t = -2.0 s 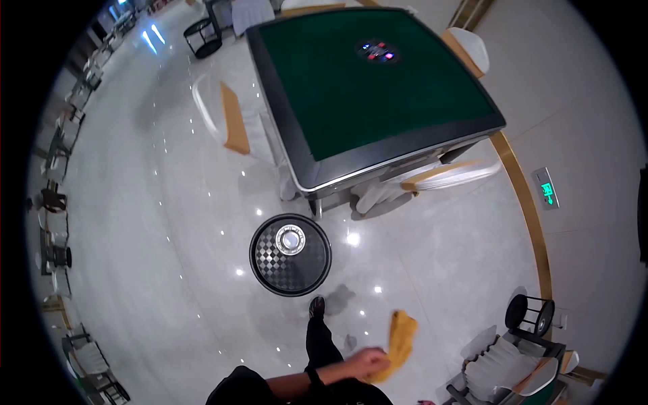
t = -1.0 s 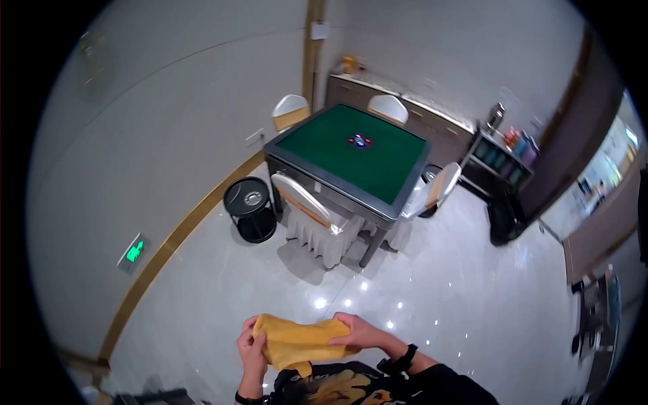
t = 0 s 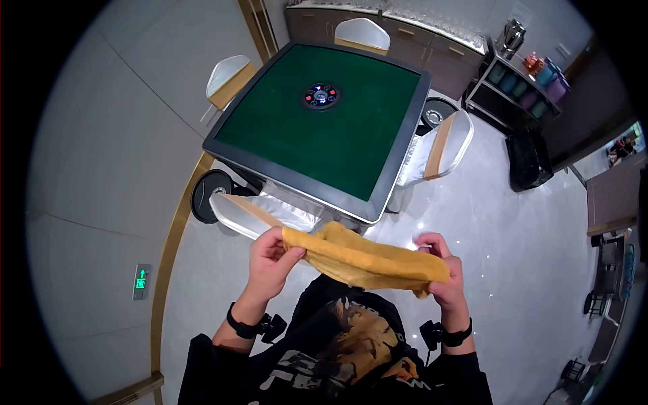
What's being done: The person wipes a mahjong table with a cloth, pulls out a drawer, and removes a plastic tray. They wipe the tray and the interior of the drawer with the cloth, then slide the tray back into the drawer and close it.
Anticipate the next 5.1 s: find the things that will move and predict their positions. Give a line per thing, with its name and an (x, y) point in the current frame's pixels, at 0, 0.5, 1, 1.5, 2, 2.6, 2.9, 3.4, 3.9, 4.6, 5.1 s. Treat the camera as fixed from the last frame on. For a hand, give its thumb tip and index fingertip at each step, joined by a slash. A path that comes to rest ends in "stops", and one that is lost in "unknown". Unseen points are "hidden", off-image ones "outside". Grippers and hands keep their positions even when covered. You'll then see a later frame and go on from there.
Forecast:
yellow cloth: (362, 259) (361, 132) (366, 148) (369, 167) (370, 167) (396, 170) (396, 191) (391, 213) (397, 206) (406, 161) (454, 204)
long black plastic tray: hidden hidden hidden hidden hidden hidden hidden (412, 157) (414, 142) (442, 130) (484, 181)
left hand: (302, 248)/(301, 234) (323, 115)/(326, 111) (345, 164)/(345, 168) (368, 183)/(366, 169) (393, 177)/(385, 161) (391, 175)/(389, 170) (376, 199)/(380, 190) (379, 219)/(383, 213) (386, 210)/(391, 208) (431, 173)/(415, 162) (462, 220)/(465, 219)
right hand: (432, 287)/(417, 268) (433, 115)/(416, 124) (402, 161)/(404, 165) (391, 179)/(396, 178) (438, 133)/(437, 125) (400, 162)/(400, 168) (414, 137)/(411, 140) (414, 153)/(419, 155) (415, 137)/(413, 137) (446, 131)/(445, 130) (499, 192)/(511, 189)

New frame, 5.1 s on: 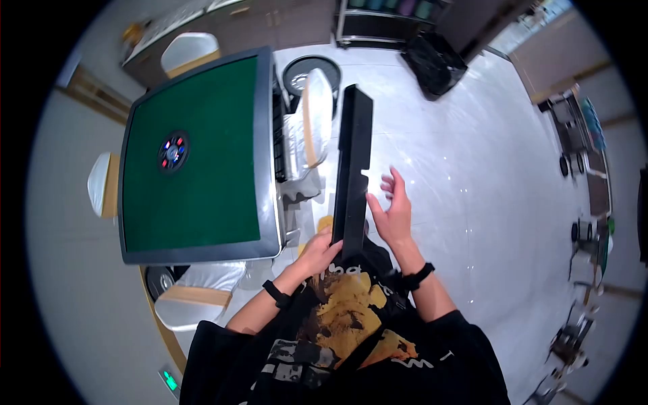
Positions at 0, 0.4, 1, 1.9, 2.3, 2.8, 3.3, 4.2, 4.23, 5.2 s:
yellow cloth: (324, 227) (412, 268) (419, 288) (443, 232) (372, 197) (422, 201) (477, 147) (516, 202) (515, 204) (392, 363)
long black plastic tray: (353, 172) (480, 215) (517, 258) (440, 277) (408, 278) (406, 267) (468, 221) (519, 157) (520, 160) (434, 325)
left hand: (343, 242)/(347, 234) (415, 272)/(417, 251) (416, 284)/(415, 281) (433, 219)/(431, 195) (370, 177)/(369, 163) (410, 205)/(432, 192) (448, 158)/(465, 152) (525, 240)/(515, 201) (523, 242)/(515, 204) (345, 354)/(377, 331)
right hand: (371, 192)/(390, 172) (468, 259)/(476, 250) (499, 289)/(505, 286) (449, 321)/(450, 294) (438, 333)/(435, 304) (447, 319)/(434, 297) (501, 267)/(492, 258) (513, 203)/(503, 203) (514, 205)/(504, 204) (438, 350)/(415, 326)

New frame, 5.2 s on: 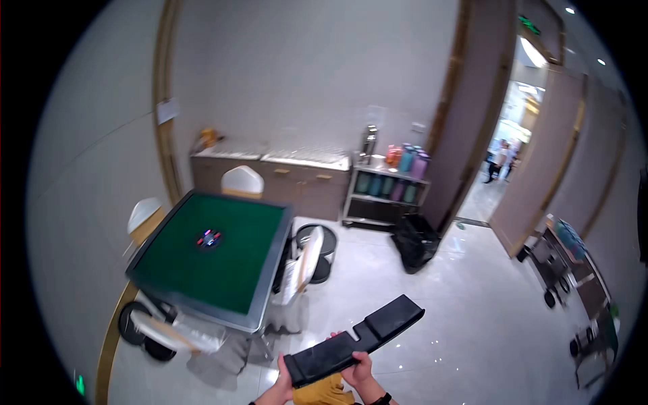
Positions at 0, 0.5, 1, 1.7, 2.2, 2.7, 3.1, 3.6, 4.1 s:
yellow cloth: (322, 392) (322, 362) (339, 322) (353, 394) (350, 385) (379, 371) (395, 389) (440, 355) (423, 353)
long black plastic tray: (354, 342) (355, 344) (350, 349) (386, 333) (354, 337) (363, 343) (386, 354) (389, 366) (399, 350)
left hand: (284, 353)/(313, 358) (327, 372)/(322, 349) (331, 337)/(323, 314) (365, 374)/(371, 366) (362, 370)/(361, 354) (371, 358)/(355, 342) (390, 370)/(375, 344) (395, 387)/(382, 345) (395, 376)/(389, 344)
right hand: (355, 354)/(339, 336) (357, 347)/(354, 341) (357, 368)/(357, 343) (390, 336)/(390, 331) (392, 368)/(371, 351) (380, 384)/(374, 368) (395, 385)/(395, 390) (457, 350)/(446, 333) (415, 348)/(406, 340)

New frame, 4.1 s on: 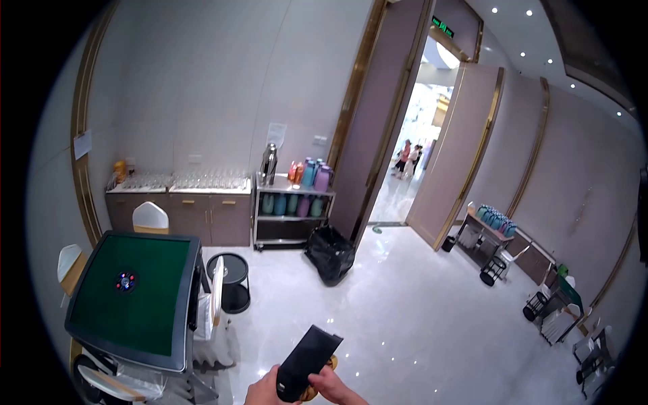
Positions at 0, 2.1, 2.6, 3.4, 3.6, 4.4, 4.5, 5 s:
yellow cloth: (322, 377) hidden (271, 289) (233, 277) (227, 257) (232, 285) (232, 275) (211, 304)
long black plastic tray: (296, 377) hidden (256, 272) (208, 246) (212, 239) (192, 275) (202, 281) (201, 283)

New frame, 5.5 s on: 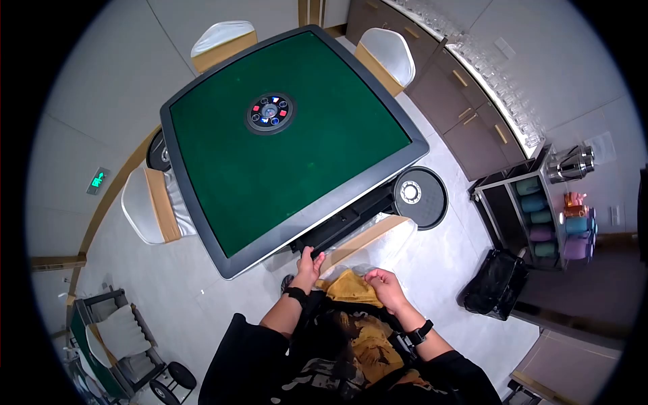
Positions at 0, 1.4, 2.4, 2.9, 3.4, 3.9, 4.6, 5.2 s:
yellow cloth: (350, 289) (411, 293) (540, 211) (536, 137) (510, 77) (452, 20) outside outside
left hand: (310, 246)/(312, 249) (419, 310)/(421, 298) (548, 228)/(550, 223) (551, 151)/(548, 147) (436, 97)/(433, 99) (385, 72)/(375, 76) (383, 75)/(370, 76) (387, 69)/(383, 68)
right hand: (368, 279)/(364, 280) (421, 304)/(418, 286) (537, 204)/(530, 198) (536, 136)/(528, 133) (510, 73)/(502, 72) (454, 19)/(446, 19) outside outside

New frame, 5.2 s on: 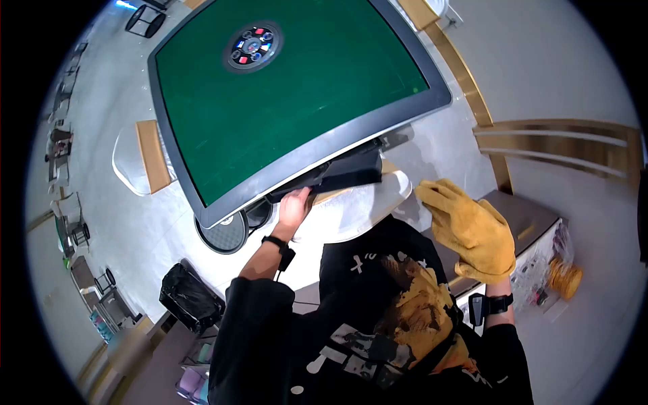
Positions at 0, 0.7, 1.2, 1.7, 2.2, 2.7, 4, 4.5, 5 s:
yellow cloth: (472, 230) (377, 289) (230, 327) (220, 322) (193, 322) (196, 338) (189, 334) (195, 351) (219, 357)
long black plastic tray: (329, 177) (189, 311) (198, 338) (209, 340) (200, 337) (199, 348) (192, 363) (173, 369) (175, 388)
left hand: (306, 199)/(308, 192) (184, 322)/(189, 306) (208, 341)/(201, 341) (216, 342)/(205, 344) (215, 347)/(194, 338) (210, 361)/(198, 347) (198, 369)/(190, 360) (180, 373)/(173, 369) (183, 392)/(175, 386)
right hand: (457, 245)/(471, 208) (363, 302)/(367, 257) (237, 340)/(222, 312) (227, 330)/(205, 305) (191, 329)/(178, 308) (184, 335)/(177, 324) (194, 341)/(186, 334) (203, 360)/(195, 351) (237, 370)/(232, 369)

